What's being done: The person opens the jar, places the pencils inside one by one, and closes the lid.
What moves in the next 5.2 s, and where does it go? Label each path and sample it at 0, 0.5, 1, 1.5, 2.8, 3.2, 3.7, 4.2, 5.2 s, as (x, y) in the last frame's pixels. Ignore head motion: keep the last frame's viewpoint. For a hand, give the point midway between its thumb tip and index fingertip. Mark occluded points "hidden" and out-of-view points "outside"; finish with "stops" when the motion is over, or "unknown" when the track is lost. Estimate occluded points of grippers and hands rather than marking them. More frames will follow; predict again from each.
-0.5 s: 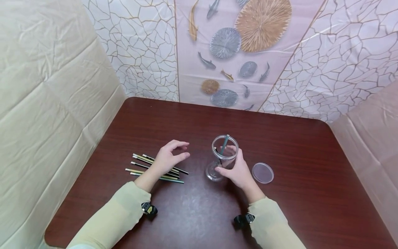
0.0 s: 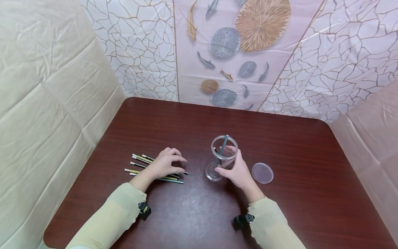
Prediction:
black pencil with yellow stripes: (165, 164) (165, 164) (165, 164) (167, 162) (179, 137) (183, 134) (184, 131) (181, 129) (188, 126)
left hand: (190, 166) (189, 172) (189, 172) (189, 171) (182, 122) (176, 117) (171, 114) (166, 111) (169, 113)

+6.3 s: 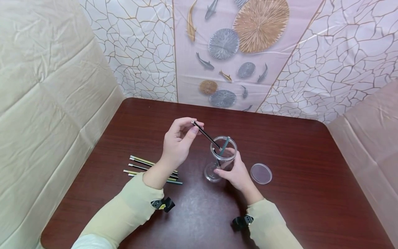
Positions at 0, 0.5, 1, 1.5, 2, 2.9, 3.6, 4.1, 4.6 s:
black pencil with yellow stripes: (208, 136) (213, 142) (215, 144) (217, 148) (218, 152) (217, 161) hidden hidden hidden
left hand: (200, 124) (206, 126) (210, 126) (213, 132) (215, 138) (200, 140) (194, 156) (184, 163) (180, 167)

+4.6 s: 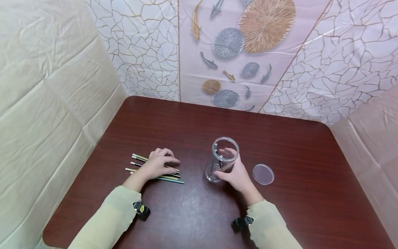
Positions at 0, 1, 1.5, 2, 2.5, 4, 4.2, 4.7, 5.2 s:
yellow pencil: (155, 163) (155, 162) (155, 156) (166, 149) (179, 141) (187, 130) (189, 131) (201, 136) (211, 145)
left hand: (182, 166) (180, 170) (183, 157) (180, 135) (175, 125) (162, 116) (165, 117) (184, 125) (201, 138)

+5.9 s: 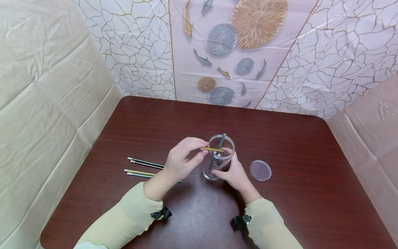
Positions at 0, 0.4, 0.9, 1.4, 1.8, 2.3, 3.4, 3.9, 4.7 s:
yellow pencil: (215, 149) (218, 154) (218, 159) (216, 161) hidden hidden hidden hidden hidden
left hand: (210, 149) (218, 151) (222, 152) (213, 149) (197, 153) (193, 158) (183, 164) (182, 165) (182, 169)

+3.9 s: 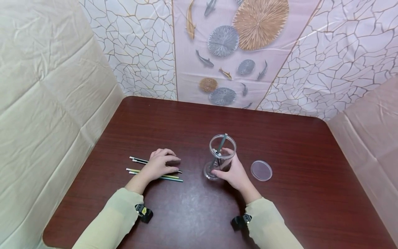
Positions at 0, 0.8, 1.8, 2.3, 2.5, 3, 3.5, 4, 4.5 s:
black pencil with pale stripes: (154, 163) (155, 163) (154, 160) (155, 158) (156, 158) (156, 155) (157, 152) (162, 147) (167, 143)
left hand: (184, 164) (183, 168) (182, 164) (183, 159) (183, 158) (182, 154) (182, 149) (182, 143) (179, 137)

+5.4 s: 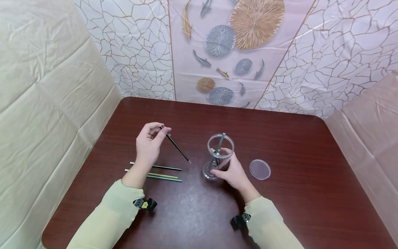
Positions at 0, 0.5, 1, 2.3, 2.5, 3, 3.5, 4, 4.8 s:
black pencil with pale stripes: (176, 145) (176, 142) (178, 135) (188, 132) (191, 133) (201, 138) (208, 143) (212, 146) (218, 158)
left hand: (170, 127) (163, 123) (158, 118) (169, 117) (174, 119) (189, 127) (200, 136) (208, 140) (219, 150)

